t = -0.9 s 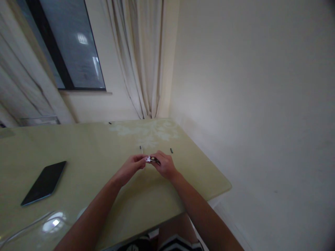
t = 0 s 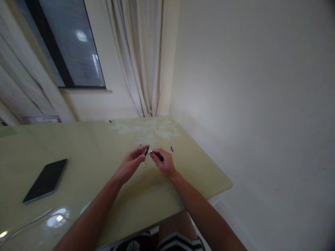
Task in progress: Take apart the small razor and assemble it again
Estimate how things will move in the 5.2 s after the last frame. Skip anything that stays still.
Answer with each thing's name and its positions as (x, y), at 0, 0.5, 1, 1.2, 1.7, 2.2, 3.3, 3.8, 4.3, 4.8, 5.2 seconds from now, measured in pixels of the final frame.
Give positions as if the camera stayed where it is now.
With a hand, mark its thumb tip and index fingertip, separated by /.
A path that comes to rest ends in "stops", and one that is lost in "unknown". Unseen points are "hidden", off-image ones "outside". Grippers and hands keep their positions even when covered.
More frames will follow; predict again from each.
black and silver razor handle: (158, 155) (157, 156) (157, 156) (157, 157) (156, 158) (157, 157) (155, 156) (182, 145) (181, 147) (180, 150) (180, 150)
small razor blade cartridge: (147, 151) (146, 153) (146, 152) (146, 153) (146, 155) (147, 154) (143, 151) (178, 140) (177, 142) stops
small razor blade cartridge: (172, 149) (172, 149) (172, 149) (172, 149) (172, 149) (172, 149) (172, 149) (172, 149) (172, 149) (170, 149) (153, 160)
white toothbrush with dark bristles: (142, 156) (142, 156) (142, 156) (142, 156) (142, 156) (142, 156) (142, 156) (142, 156) (156, 147) (189, 140) (173, 143)
left hand: (146, 155)/(147, 147) (146, 157)/(147, 148) (147, 157)/(148, 148) (147, 157)/(147, 148) (147, 159)/(148, 150) (148, 159)/(149, 149) (145, 155)/(145, 147) (145, 157)/(139, 164) (153, 154)/(149, 161) (171, 151)/(169, 147) (156, 161)/(152, 158)
right hand: (151, 155)/(150, 155) (150, 156)/(150, 155) (150, 156)/(149, 155) (150, 157)/(148, 155) (149, 158)/(146, 156) (150, 158)/(147, 155) (150, 156)/(148, 155) (180, 143)/(178, 145) (173, 143)/(172, 148) (184, 138)/(178, 143) (168, 146)/(167, 148)

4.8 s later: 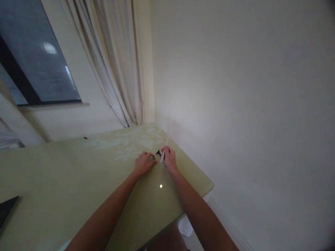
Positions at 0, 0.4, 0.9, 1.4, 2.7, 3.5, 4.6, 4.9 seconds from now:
small razor blade cartridge: (153, 158) (133, 175) (123, 170) (131, 173) (119, 167) stops
white toothbrush with dark bristles: (165, 147) (149, 153) (126, 164) (130, 163) (125, 171) (126, 172) (127, 169) (127, 169)
left hand: (155, 160)/(153, 156) (136, 174)/(133, 172) (127, 172)/(122, 168) (131, 175)/(128, 171) (120, 170)/(119, 162) stops
right hand: (164, 145)/(160, 151) (150, 155)/(149, 158) (125, 169)/(127, 172) (129, 168)/(133, 169) (130, 168)/(133, 177) stops

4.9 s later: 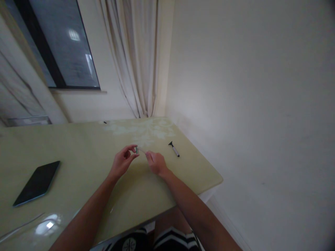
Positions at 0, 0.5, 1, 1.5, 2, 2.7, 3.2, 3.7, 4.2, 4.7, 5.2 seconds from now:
black and silver razor handle: (175, 150) (175, 150) (175, 150) (175, 150) (175, 150) (174, 148) (153, 148) (136, 157) (136, 157) (134, 156) (137, 153)
small razor blade cartridge: (170, 143) (170, 143) (170, 143) (170, 143) (170, 143) (170, 144) (149, 145) (133, 149) (133, 149) (132, 149) (136, 143)
small razor blade cartridge: (137, 150) (138, 151) (150, 155) (166, 149) (166, 150) (134, 156) (126, 156) stops
white toothbrush with dark bristles: (146, 153) (147, 152) (181, 136) (182, 147) (179, 148) (180, 149) (181, 150) (181, 150) (160, 147) (146, 153) (145, 153)
left hand: (138, 154)/(137, 148) (139, 155)/(138, 148) (149, 160)/(149, 153) (166, 152)/(164, 148) (166, 152)/(164, 148) (134, 157)/(133, 155) (127, 157)/(126, 155) (127, 157)/(126, 156) (126, 157)/(123, 153) (139, 159)/(132, 167) (138, 159)/(134, 165)
right hand: (145, 154)/(145, 161) (146, 154)/(146, 160) (181, 138)/(178, 140) (181, 148)/(181, 149) (179, 149)/(178, 148) (172, 148)/(172, 148) (155, 151)/(153, 149) (154, 148)/(154, 146) (162, 151)/(160, 149) (146, 157)/(145, 152) (140, 150)/(141, 153)

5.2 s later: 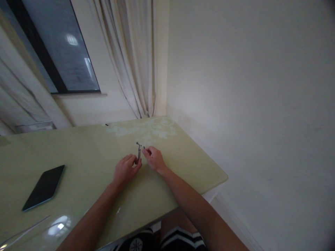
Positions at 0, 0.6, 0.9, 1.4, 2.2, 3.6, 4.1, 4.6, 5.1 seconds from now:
black and silver razor handle: (139, 153) (143, 159) (143, 159) (166, 143) (169, 143) (154, 152) (154, 153) stops
small razor blade cartridge: (138, 144) (134, 152) (135, 156) (150, 152) hidden (169, 149) stops
small razor blade cartridge: (127, 157) (127, 157) (127, 157) (127, 157) (127, 157) (145, 153) (144, 152) (142, 154) (141, 150)
left hand: (141, 160)/(137, 166) (137, 156)/(137, 150) (136, 160)/(137, 153) (153, 156)/(151, 149) (129, 159)/(125, 152) (143, 154)/(146, 148) (144, 155)/(145, 149) (142, 152)/(145, 153) (141, 154)/(141, 147)
right hand: (142, 150)/(143, 153) (140, 154)/(139, 160) (139, 155)/(140, 163) (167, 133)/(162, 140) (172, 133)/(167, 139) (146, 153)/(147, 152) (145, 153)/(147, 152) (142, 157)/(146, 155) (146, 153)/(144, 153)

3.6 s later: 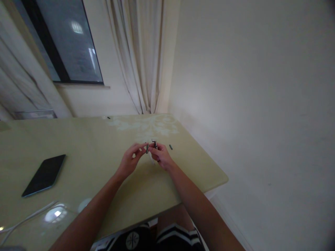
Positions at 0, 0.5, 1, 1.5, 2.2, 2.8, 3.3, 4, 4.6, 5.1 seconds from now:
black and silver razor handle: (156, 149) (156, 149) (154, 148) (153, 149) (152, 150) (153, 151) (152, 152) (152, 151) (155, 142) (180, 144)
small razor blade cartridge: (147, 149) (146, 148) (144, 150) (143, 146) (142, 147) (142, 148) (142, 149) (141, 149) (147, 141) (177, 140)
left hand: (145, 150)/(148, 144) (146, 151)/(147, 145) (144, 148)/(146, 149) (143, 150)/(143, 143) (143, 151)/(141, 141) (143, 152)/(141, 143) (143, 154)/(142, 145) (142, 152)/(142, 144) (145, 150)/(145, 144) (151, 155)/(146, 162)
right hand: (148, 149)/(149, 148) (148, 149)/(148, 148) (144, 153)/(147, 151) (148, 149)/(146, 149) (148, 149)/(144, 151) (147, 151)/(144, 154) (146, 151)/(142, 153) (146, 151)/(142, 151) (153, 143)/(152, 142) (179, 144)/(180, 144)

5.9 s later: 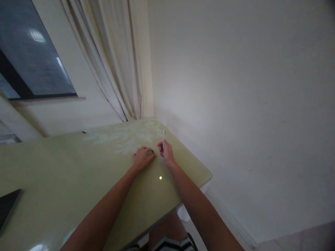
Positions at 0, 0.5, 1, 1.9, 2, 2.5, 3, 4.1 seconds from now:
small razor blade cartridge: (153, 152) (120, 163) (124, 162) (123, 164) (123, 164) (113, 159) stops
white toothbrush with dark bristles: (163, 142) (138, 156) (134, 155) (130, 159) (130, 159) (126, 160) (127, 159) (127, 163)
left hand: (154, 155)/(152, 152) (124, 166)/(122, 159) (127, 167)/(124, 162) (128, 168)/(126, 159) (127, 167)/(125, 159) (116, 160)/(115, 154) (118, 162)/(117, 155) (118, 162)/(117, 155)
right hand: (163, 138)/(158, 146) (135, 157)/(141, 162) (128, 160)/(130, 163) (120, 165)/(125, 167) (122, 162)/(125, 166) (126, 161)/(123, 158) (127, 159)/(125, 159) (128, 161)/(126, 162)

